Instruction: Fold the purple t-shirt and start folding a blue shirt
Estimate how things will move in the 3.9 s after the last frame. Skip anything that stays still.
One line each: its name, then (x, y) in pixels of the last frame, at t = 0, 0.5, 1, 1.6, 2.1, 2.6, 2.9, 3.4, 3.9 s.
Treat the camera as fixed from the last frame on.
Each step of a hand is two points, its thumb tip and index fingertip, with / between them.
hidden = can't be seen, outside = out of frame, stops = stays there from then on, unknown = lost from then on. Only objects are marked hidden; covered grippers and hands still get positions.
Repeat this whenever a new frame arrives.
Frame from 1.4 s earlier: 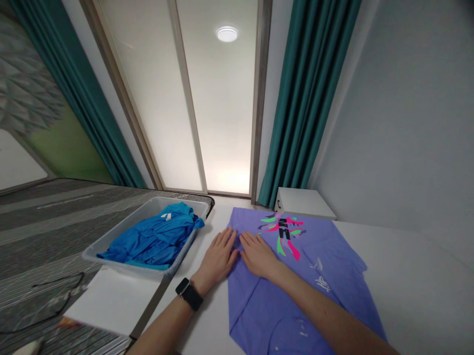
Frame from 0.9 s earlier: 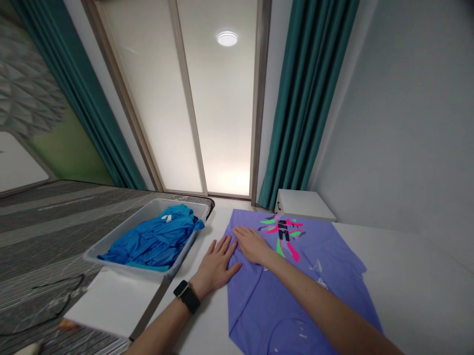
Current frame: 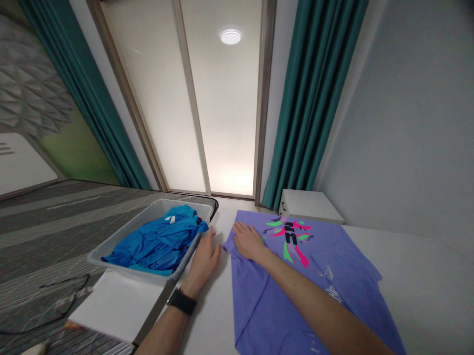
left hand: (217, 245)/(212, 227) (219, 248)/(220, 235) (219, 243)/(223, 232) (238, 224)/(243, 219) (237, 220)/(242, 218) (233, 222)/(238, 217) (232, 220)/(235, 216) (246, 246)/(244, 231) (245, 244)/(244, 231)
right hand: (235, 237)/(233, 225) (228, 239)/(231, 225) (231, 272)/(230, 249) (230, 277)/(230, 252) (229, 277)/(230, 252) unknown

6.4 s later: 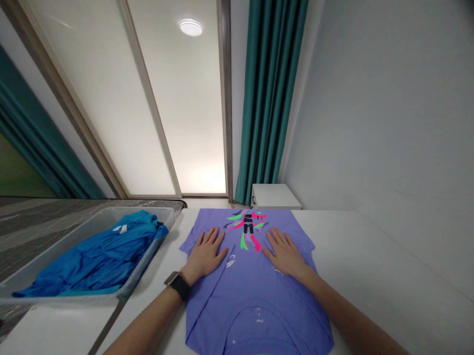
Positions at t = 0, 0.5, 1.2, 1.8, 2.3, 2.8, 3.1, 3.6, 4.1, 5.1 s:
purple t-shirt with colorful print: (252, 262) (252, 263) (252, 275) (254, 275) (252, 278) (251, 278) (251, 276) (252, 275) (252, 272) (252, 265)
left hand: (226, 250)/(225, 235) (227, 250)/(226, 234) (226, 267)/(224, 248) (224, 259)/(221, 241) unknown
right hand: (264, 249)/(267, 234) (265, 249)/(269, 234) (269, 265)/(273, 246) (268, 245)/(270, 232) (270, 251)/(272, 236) (269, 249)/(269, 236) (267, 239)/(268, 227) (267, 242)/(267, 230) (269, 236)/(268, 225) (275, 226)/(275, 217)

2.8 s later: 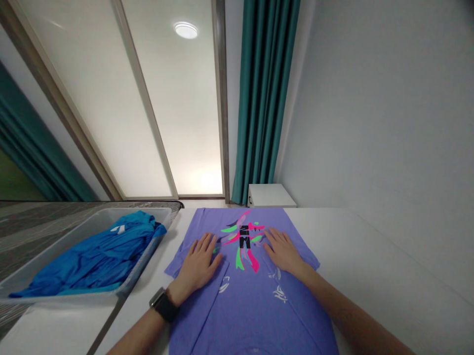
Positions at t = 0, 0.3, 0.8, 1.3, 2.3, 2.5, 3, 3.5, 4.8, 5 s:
purple t-shirt with colorful print: (247, 272) (247, 271) (248, 270) (248, 267) (248, 261) (247, 262) (248, 262) (249, 258) stops
left hand: (220, 255)/(217, 238) (221, 242)/(220, 228) (220, 236)/(218, 222) (208, 217)/(205, 210) (205, 215)/(204, 209) (200, 214)/(198, 209) (205, 219)/(206, 212) (203, 220)/(201, 212) (198, 217)/(199, 210) (196, 217)/(197, 210)
right hand: (265, 245)/(264, 232) (263, 235)/(263, 224) (263, 238)/(262, 227) (265, 232)/(263, 222) (270, 223)/(270, 214) (270, 223)/(271, 215) (271, 224)/(271, 215) (224, 222)/(224, 214) (209, 218)/(203, 213) (208, 218)/(203, 213)

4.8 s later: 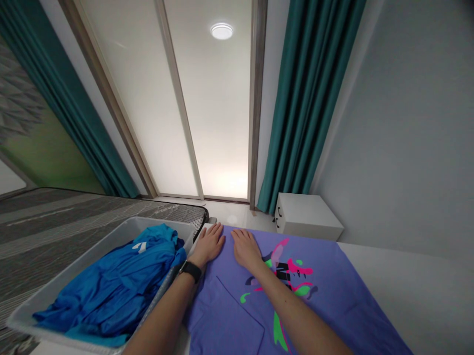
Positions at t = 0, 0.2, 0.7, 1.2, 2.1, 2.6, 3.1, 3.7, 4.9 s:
left hand: (223, 237)/(225, 227) (221, 237)/(222, 226) (222, 235)/(222, 226) (221, 235)/(221, 227) (221, 222)/(220, 226) (213, 242)/(213, 240) (212, 251)/(211, 253) (215, 249)/(210, 256) (225, 220)/(226, 222)
right hand: (236, 243)/(230, 234) (235, 242)/(229, 233) (274, 247)/(266, 235) (341, 249)/(331, 241) (338, 239)/(335, 240) (359, 267)/(352, 256) (360, 279)/(355, 278) (356, 272)/(356, 278) (354, 274)/(356, 279)

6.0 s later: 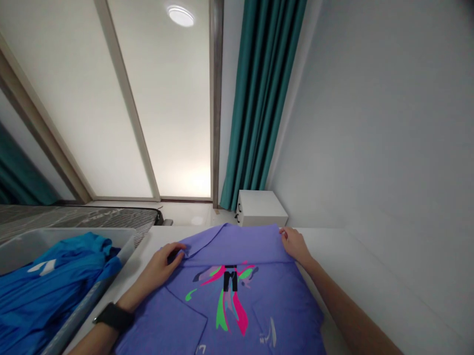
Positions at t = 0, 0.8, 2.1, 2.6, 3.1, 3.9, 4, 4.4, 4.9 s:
left hand: (184, 253)/(186, 249) (180, 258)/(184, 249) (160, 204)/(163, 203) (163, 216)/(162, 219) (157, 244)/(156, 252) (159, 248)/(159, 246) (160, 248)/(159, 245) (160, 251)/(161, 248) (164, 248)/(164, 248)
right hand: (284, 235)/(279, 234) (278, 223)/(277, 224) (280, 207)/(282, 205) (285, 219)/(283, 219) (289, 244)/(292, 250) (290, 250)/(285, 245) stops

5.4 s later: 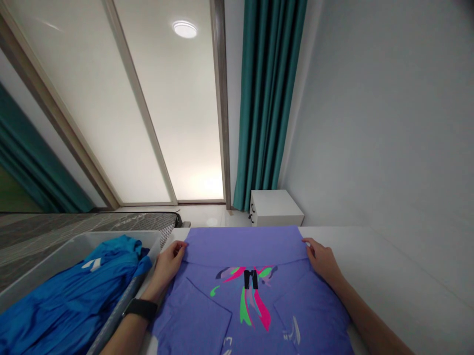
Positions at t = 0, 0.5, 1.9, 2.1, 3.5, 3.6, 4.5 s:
right hand: (308, 248)/(301, 243) (307, 249)/(300, 243) (303, 232)/(300, 234) (301, 228)/(299, 231) (296, 225)/(299, 233) (296, 225)/(298, 231) (306, 245)/(300, 238)

